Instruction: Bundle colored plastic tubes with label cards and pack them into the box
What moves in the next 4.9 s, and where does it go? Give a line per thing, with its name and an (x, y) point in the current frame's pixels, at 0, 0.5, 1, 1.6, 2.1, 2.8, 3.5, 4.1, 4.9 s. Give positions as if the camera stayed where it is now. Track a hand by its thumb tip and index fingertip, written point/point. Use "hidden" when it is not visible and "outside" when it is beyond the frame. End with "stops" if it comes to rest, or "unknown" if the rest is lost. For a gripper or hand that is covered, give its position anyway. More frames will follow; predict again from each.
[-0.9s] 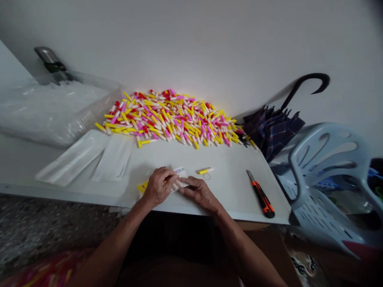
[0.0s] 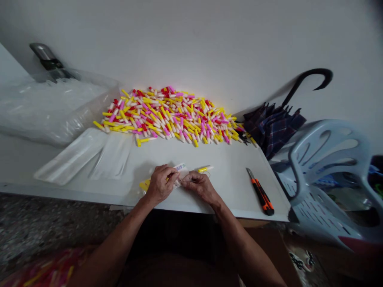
clear bag of colored tubes: (163, 182) (163, 182) (166, 186) (166, 211) (167, 226) (179, 207) (198, 216) (244, 236) outside
white printed card: (177, 170) (177, 170) (176, 171) (176, 184) (191, 181) (244, 170) stops
left hand: (178, 172)/(177, 176) (179, 173)/(178, 177) (176, 171)/(171, 169) (186, 187)/(180, 190) (184, 198)/(179, 204) (187, 182)/(184, 190) (216, 192)/(212, 202) (239, 215)/(236, 210) (208, 199)/(205, 194)
right hand: (183, 182)/(184, 185) (184, 180)/(185, 185) (187, 177)/(185, 173) (184, 178)/(188, 182) (208, 160)/(210, 164) (196, 185)/(190, 191) (222, 202)/(217, 203) (274, 227)/(266, 229) outside

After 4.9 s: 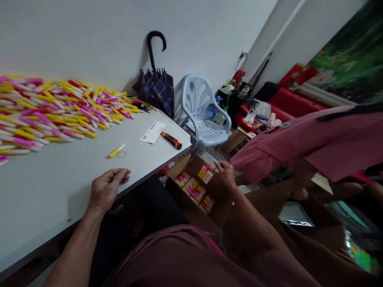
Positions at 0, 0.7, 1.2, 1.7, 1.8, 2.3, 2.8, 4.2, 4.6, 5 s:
clear bag of colored tubes: (206, 172) (208, 172) (210, 167) (186, 167) (178, 170) (150, 193) (138, 208) (133, 228) (132, 220) (131, 218)
left hand: (127, 170)/(127, 170) (127, 171)/(126, 171) (128, 172)/(127, 170) (130, 174)/(129, 171) (138, 176)/(136, 167) (158, 191)/(159, 181) (133, 194)/(141, 187) (126, 224)/(139, 219) (121, 227)/(134, 220) (112, 229)/(128, 224)
right hand: (216, 161)/(215, 167) (214, 164)/(215, 172) (229, 149)/(227, 155) (195, 159)/(194, 165) (192, 157)/(192, 164) (168, 150)/(164, 154) (140, 176)/(144, 188) (139, 196)/(137, 202) (140, 191)/(138, 195) (133, 186)/(132, 197)

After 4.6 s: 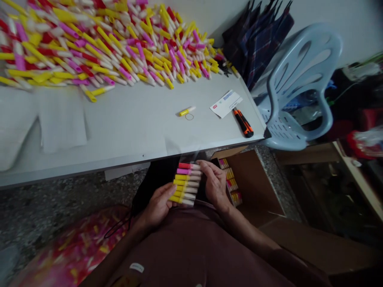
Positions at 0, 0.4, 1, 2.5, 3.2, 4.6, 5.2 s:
clear bag of colored tubes: (186, 184) (186, 182) (187, 176) (181, 198) (181, 207) (226, 173) (224, 173)
left hand: (177, 185)/(184, 183) (171, 183)/(179, 184) (167, 186)/(171, 198) (172, 176)/(175, 177) (165, 189)/(170, 190) (221, 167)/(215, 165) (224, 173)/(221, 173)
right hand: (201, 164)/(196, 165) (198, 156)/(191, 164) (201, 152)/(194, 158) (185, 172)/(179, 176) (188, 190)/(180, 191) (243, 172)/(238, 167) (244, 169)/(232, 167)

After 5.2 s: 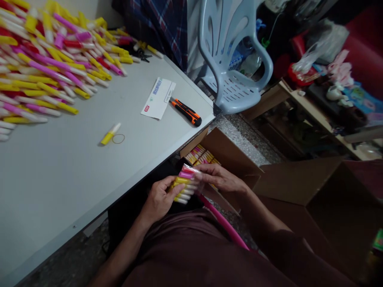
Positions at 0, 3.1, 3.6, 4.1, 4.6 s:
clear bag of colored tubes: (186, 184) hidden (196, 151) hidden hidden

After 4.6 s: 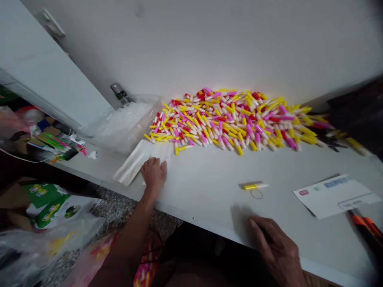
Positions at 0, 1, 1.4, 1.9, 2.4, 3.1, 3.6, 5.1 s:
white printed card: (335, 195) (335, 195) (335, 195) (335, 195) (335, 195) (332, 194) hidden (271, 214)
clear plastic sleeve: (157, 155) (214, 203) (218, 197) (221, 198) (213, 196) (211, 197) (209, 198) (208, 198)
left hand: (165, 163)/(162, 163) (193, 195)/(195, 197) (217, 197)/(215, 198) (221, 196)/(220, 198) stops
right hand: (253, 227)/(249, 220) (236, 210)/(231, 202) (225, 208)/(222, 203) (231, 207)/(230, 200) (327, 208)/(324, 193) (339, 190)/(370, 183) unknown

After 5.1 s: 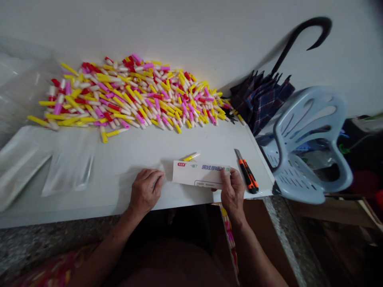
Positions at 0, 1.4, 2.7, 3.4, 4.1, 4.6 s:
white printed card: (201, 175) (197, 179) (168, 181) (166, 180) (162, 176) (160, 178)
yellow and white tube: (191, 157) (191, 157) (191, 157) (182, 175) (165, 173) hidden
right hand: (223, 170)/(220, 172) (215, 173)/(215, 179) (194, 158)/(190, 157) (185, 179)/(187, 183) (176, 183)/(175, 173) (173, 174)/(170, 165)

